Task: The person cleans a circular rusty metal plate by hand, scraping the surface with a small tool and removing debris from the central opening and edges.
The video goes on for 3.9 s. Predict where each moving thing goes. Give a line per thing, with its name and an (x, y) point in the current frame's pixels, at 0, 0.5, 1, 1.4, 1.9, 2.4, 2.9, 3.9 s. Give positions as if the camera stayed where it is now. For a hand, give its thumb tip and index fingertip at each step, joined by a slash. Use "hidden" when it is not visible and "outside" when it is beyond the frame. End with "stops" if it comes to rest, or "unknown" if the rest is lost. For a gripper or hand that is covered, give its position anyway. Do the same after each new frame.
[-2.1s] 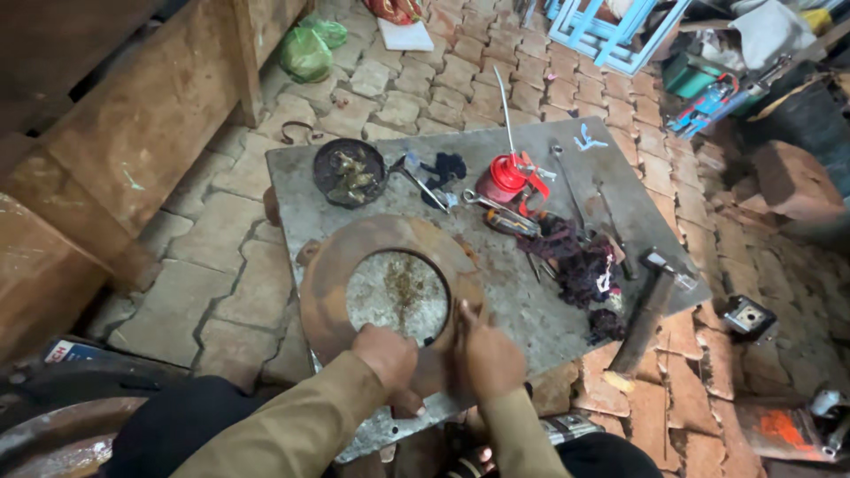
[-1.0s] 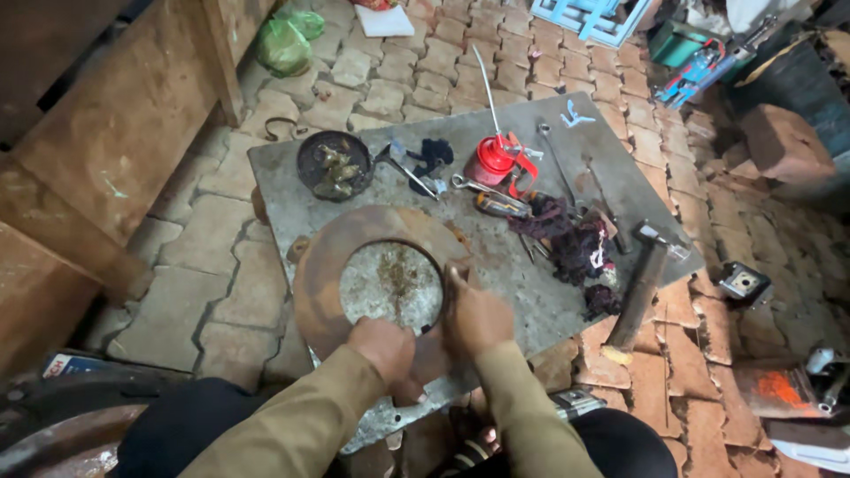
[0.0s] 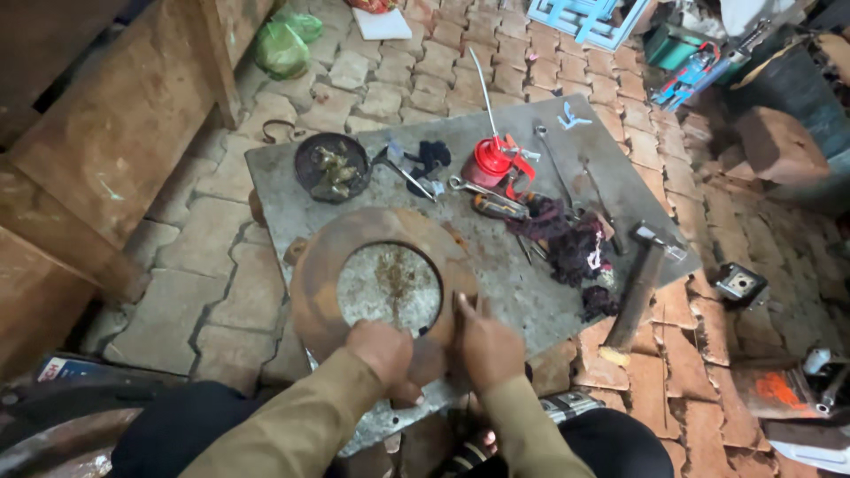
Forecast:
small brown piece of sandpaper: (469, 305) (469, 305) (465, 291) (470, 288) (469, 274) (459, 267) (463, 288) (477, 298)
right hand: (473, 320)/(459, 293) (470, 322)/(458, 290) (468, 308)/(459, 281) (469, 311)/(461, 281) (473, 294)/(464, 271) (457, 285)/(454, 270) (461, 303)/(456, 286) (476, 306)/(469, 288)

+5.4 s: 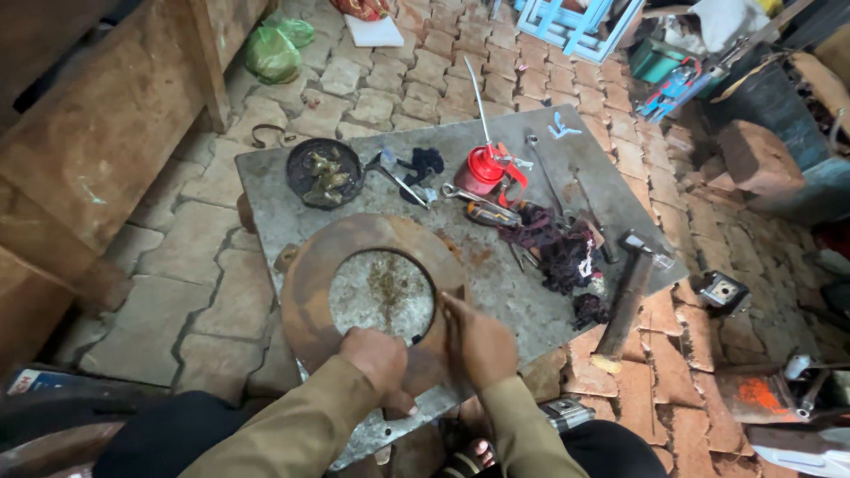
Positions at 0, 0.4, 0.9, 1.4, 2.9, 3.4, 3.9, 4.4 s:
small brown piece of sandpaper: (454, 296) (496, 290) (470, 325) (477, 318) (447, 276) (443, 276) (445, 297) (467, 311)
right hand: (452, 313)/(447, 297) (488, 297)/(487, 289) (463, 337)/(464, 327) (469, 327)/(468, 316) (446, 291)/(441, 280) (439, 295)/(435, 285) (439, 308)/(437, 293) (460, 322)/(457, 305)

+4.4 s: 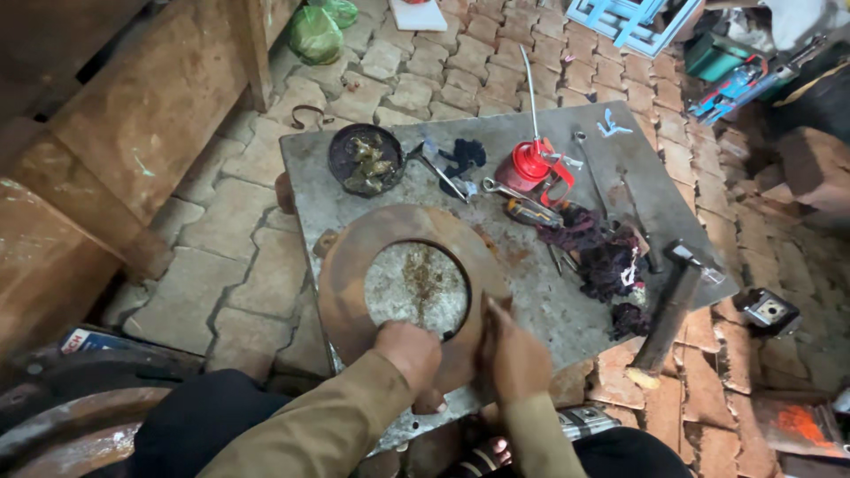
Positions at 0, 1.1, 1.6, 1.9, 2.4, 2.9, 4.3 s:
small brown piece of sandpaper: (498, 307) (495, 273) (510, 280) (520, 295) (499, 313) (500, 314) (486, 290)
left hand: (438, 413)/(420, 351) (438, 407)/(413, 359) (449, 397)/(436, 350) (450, 395)/(443, 346) (443, 410)/(424, 354) stops
right hand: (491, 317)/(488, 300) (494, 295)/(487, 276) (503, 295)/(502, 284) (500, 300)/(500, 282) (497, 329)/(493, 312) (496, 329)/(489, 310) (489, 304)/(478, 282)

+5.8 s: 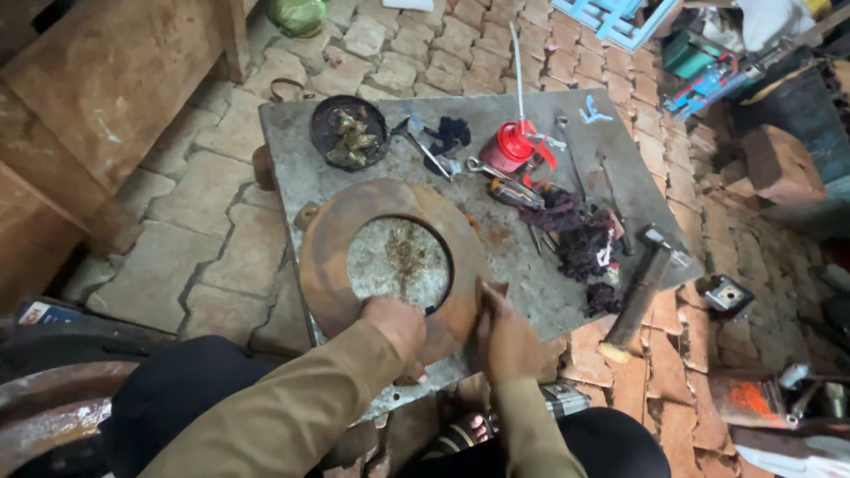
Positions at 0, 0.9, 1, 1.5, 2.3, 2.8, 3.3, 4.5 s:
small brown piece of sandpaper: (493, 291) (498, 310) (495, 313) (486, 323) (470, 320) (466, 320) (469, 308) (466, 330)
right hand: (485, 301)/(481, 284) (485, 308)/(506, 295) (482, 309)/(502, 301) (473, 312)/(497, 307) (456, 317)/(478, 310) (452, 317)/(474, 310) (453, 308)/(473, 303) (453, 328)/(474, 319)

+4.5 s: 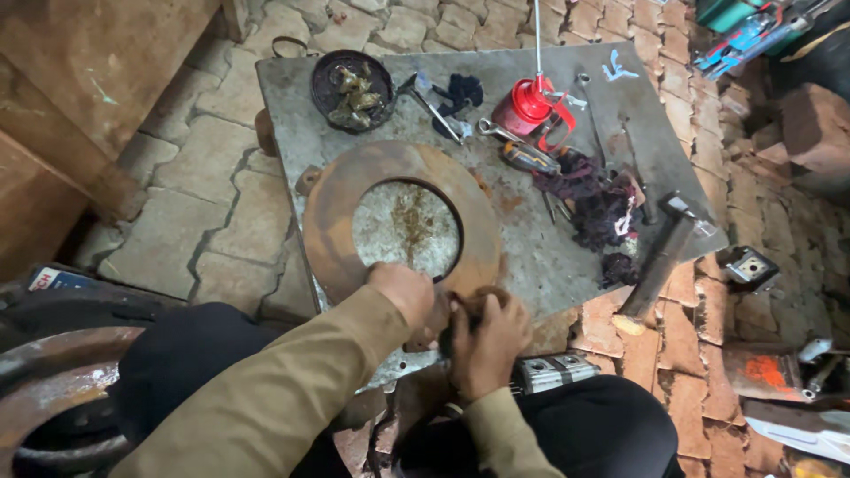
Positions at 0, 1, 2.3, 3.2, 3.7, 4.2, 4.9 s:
small brown piece of sandpaper: (474, 304) (483, 267) (485, 282) (472, 280) (494, 276) (494, 268) (475, 274)
left hand: (431, 341)/(416, 292) (436, 345)/(416, 297) (431, 348)/(413, 293) (431, 351)/(413, 293) (409, 346)/(406, 294) (396, 341)/(396, 290) (382, 331)/(392, 288)
right hand: (461, 301)/(482, 293) (466, 272)/(488, 264) (467, 282)/(491, 272) (455, 282)/(480, 273) (476, 276)/(500, 268) (479, 270)/(501, 269) (459, 272)/(479, 268)

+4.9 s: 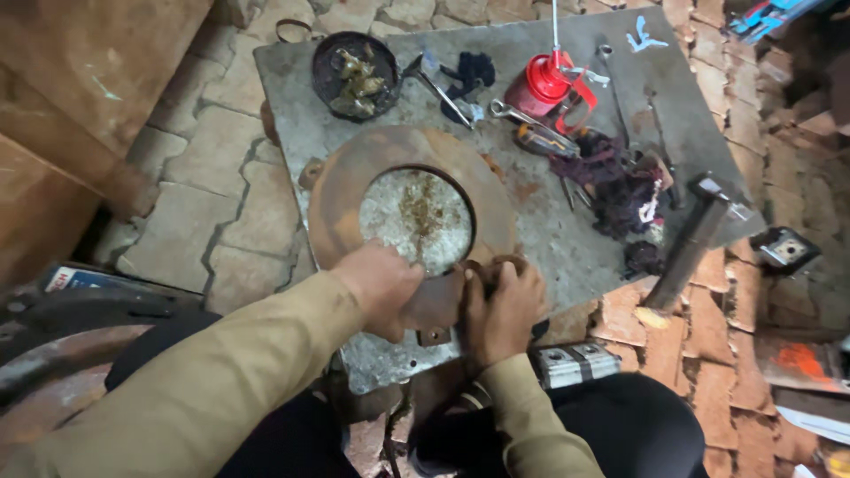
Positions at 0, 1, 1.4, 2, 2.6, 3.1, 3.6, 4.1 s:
small brown piece of sandpaper: (487, 274) (481, 251) (489, 250) (483, 285) (497, 250) (492, 252) stops
left hand: (390, 335)/(399, 289) (405, 339)/(405, 287) (404, 334)/(401, 285) stops
right hand: (471, 271)/(493, 266) (472, 249)/(497, 244) (475, 258)/(491, 255) (472, 279)/(497, 271) (482, 248)/(508, 244) (479, 252)/(506, 245) (471, 261)/(499, 250) (472, 259)/(498, 252)

